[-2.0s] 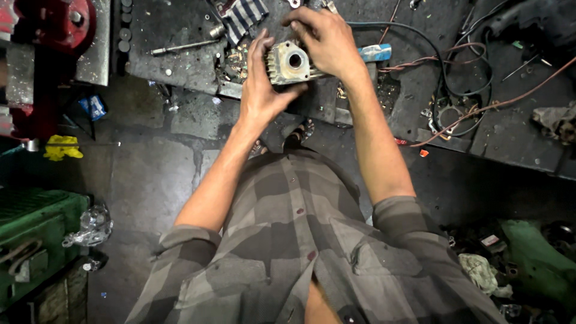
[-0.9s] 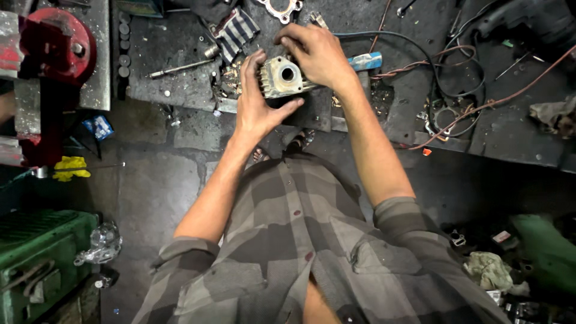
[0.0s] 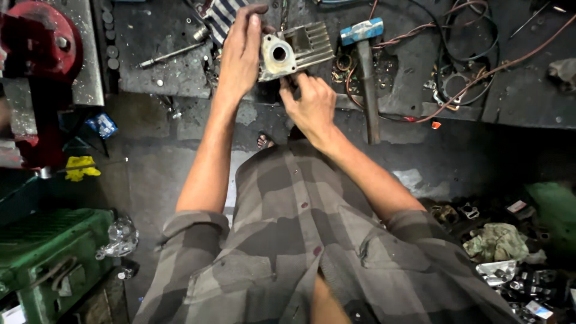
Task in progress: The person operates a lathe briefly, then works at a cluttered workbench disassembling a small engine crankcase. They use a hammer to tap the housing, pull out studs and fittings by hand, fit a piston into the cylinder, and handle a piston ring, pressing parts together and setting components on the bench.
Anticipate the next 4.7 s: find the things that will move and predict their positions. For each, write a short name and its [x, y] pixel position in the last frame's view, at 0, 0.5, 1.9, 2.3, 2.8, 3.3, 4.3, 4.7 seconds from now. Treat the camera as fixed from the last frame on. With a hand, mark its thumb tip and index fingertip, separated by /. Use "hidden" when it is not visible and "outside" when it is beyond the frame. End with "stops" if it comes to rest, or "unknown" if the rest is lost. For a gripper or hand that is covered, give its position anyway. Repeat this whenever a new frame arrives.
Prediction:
finned metal cylinder head: [292, 52] [292, 40] [290, 43] [289, 43] [290, 42] [291, 45] stops
left hand: [254, 18]/[264, 8] [255, 5]/outside [253, 10]/[264, 4] [252, 9]/[263, 4] [252, 11]/[262, 6] [255, 14]/[264, 8] [253, 19]/[263, 16] [252, 17]/[262, 14]
right hand: [283, 83]/[294, 81] [286, 71]/[292, 75] [283, 74]/[288, 74] [282, 73]/[289, 74] [286, 75]/[288, 82] stops

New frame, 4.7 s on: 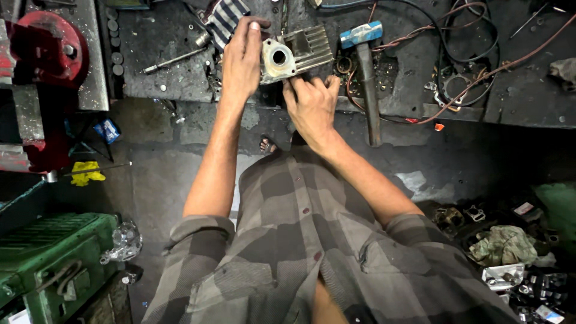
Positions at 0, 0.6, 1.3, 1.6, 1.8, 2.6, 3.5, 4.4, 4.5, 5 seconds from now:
right hand: [286, 84]/[292, 87] [285, 81]/[291, 85] [285, 76]/[282, 90] [284, 82]/[282, 91] [284, 89]/[285, 98] [288, 77]/[281, 98] [285, 79]/[283, 90] [284, 87]/[289, 88] [286, 87]/[288, 91] [289, 87]/[288, 94]

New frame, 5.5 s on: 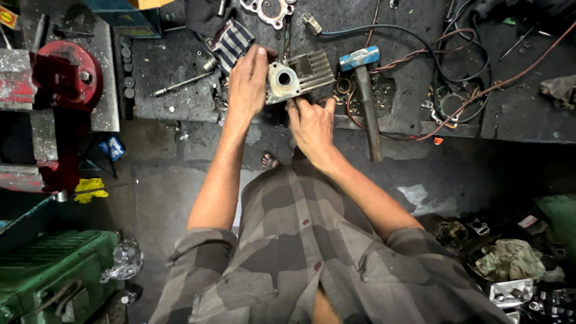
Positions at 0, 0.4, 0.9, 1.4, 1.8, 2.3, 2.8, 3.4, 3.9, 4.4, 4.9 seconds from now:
left hand: [260, 49]/[272, 54] [256, 50]/[271, 55] [254, 51]/[268, 55] [253, 50]/[268, 54] [254, 54]/[269, 59] [254, 51]/[268, 58] [254, 48]/[268, 55] [254, 53]/[266, 53] [257, 52]/[265, 43] [258, 53]/[266, 47] [259, 55]/[269, 52]
right hand: [290, 103]/[293, 108] [290, 103]/[293, 105] [288, 104]/[291, 108] [290, 100]/[284, 116] [287, 106]/[291, 110] [286, 104]/[292, 107] [294, 95]/[290, 115] [287, 105]/[290, 109] [287, 106]/[296, 111] [288, 106]/[293, 108] [290, 108]/[297, 113]

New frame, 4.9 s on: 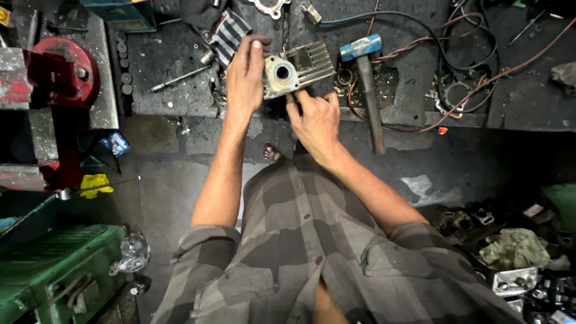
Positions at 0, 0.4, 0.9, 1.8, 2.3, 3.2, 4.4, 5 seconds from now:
finned metal cylinder head: [293, 70] [293, 69] [292, 66] [301, 75] [314, 89] [289, 109] [291, 110] [297, 87]
left hand: [255, 43]/[265, 40] [255, 41]/[265, 39] [253, 39]/[262, 37] [267, 80]/[243, 66] [294, 125]/[290, 133] [274, 138]/[277, 126] [288, 146]/[265, 132] [279, 116]/[260, 73]
right hand: [288, 98]/[296, 103] [290, 94]/[288, 108] [288, 94]/[288, 100] [300, 100]/[292, 97] [320, 127]/[315, 119] [307, 132]/[294, 125] outside [382, 104]/[385, 95]

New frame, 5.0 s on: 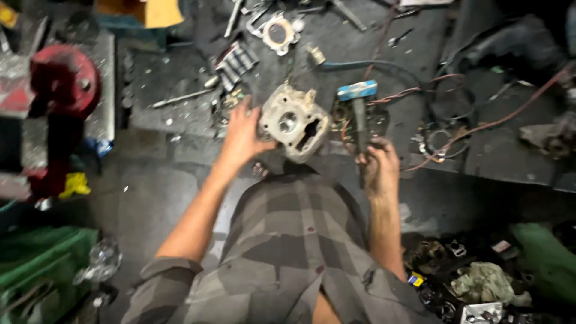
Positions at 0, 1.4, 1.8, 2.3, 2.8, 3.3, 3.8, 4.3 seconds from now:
small metal ring: hidden [295, 97] [285, 102] [298, 111] [348, 100] [340, 126] [268, 113] [235, 117]
long steel engine valve: [347, 14] [347, 14] [347, 14] [347, 14] [347, 14] [347, 14] [350, 13] outside
left hand: [275, 148]/[262, 107] [282, 120]/[291, 112] [269, 118]/[279, 118] [288, 127]/[289, 127] [334, 122]/[344, 123] [340, 127]/[344, 118] [272, 120]/[262, 108] [238, 123]/[231, 114]
right hand: [371, 148]/[374, 140] [304, 103]/[302, 108] [298, 110]/[294, 111] [308, 119]/[307, 119] [353, 108]/[351, 112] [343, 132]/[337, 126] [354, 35]/[359, 31] [335, 30]/[337, 20]

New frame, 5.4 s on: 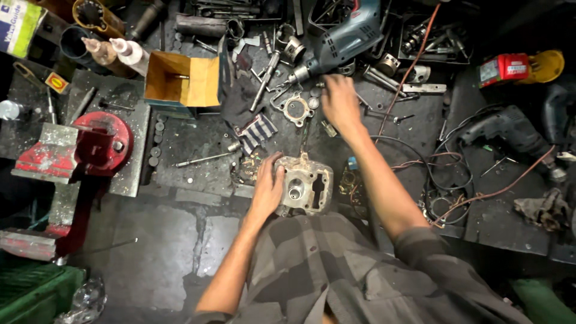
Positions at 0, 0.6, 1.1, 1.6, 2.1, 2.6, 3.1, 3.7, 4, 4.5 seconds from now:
small steel engine valve: hidden hidden [329, 92] [334, 127] [321, 139] [330, 127] [330, 80] [342, 97] stops
open yellow and teal cardboard box: [184, 83] [184, 83] [184, 83] [184, 83] [184, 83] [184, 83] [184, 83] [184, 83] [182, 77] [234, 103]
left hand: [281, 168]/[279, 155] [280, 167]/[279, 155] [280, 167]/[279, 155] [288, 152]/[289, 139] [314, 151]/[316, 141] [299, 154]/[301, 153] [275, 165]/[279, 164] [202, 139]/[162, 133] [198, 103]/[141, 92] [244, 133]/[194, 109]
right hand: [325, 91]/[326, 80] [313, 84]/[324, 81] [319, 90]/[323, 84] [325, 128]/[327, 107] [323, 151]/[323, 131] [339, 120]/[346, 109] [320, 75]/[328, 74] [334, 116]/[336, 104] [327, 130]/[327, 118] [320, 143]/[326, 124]

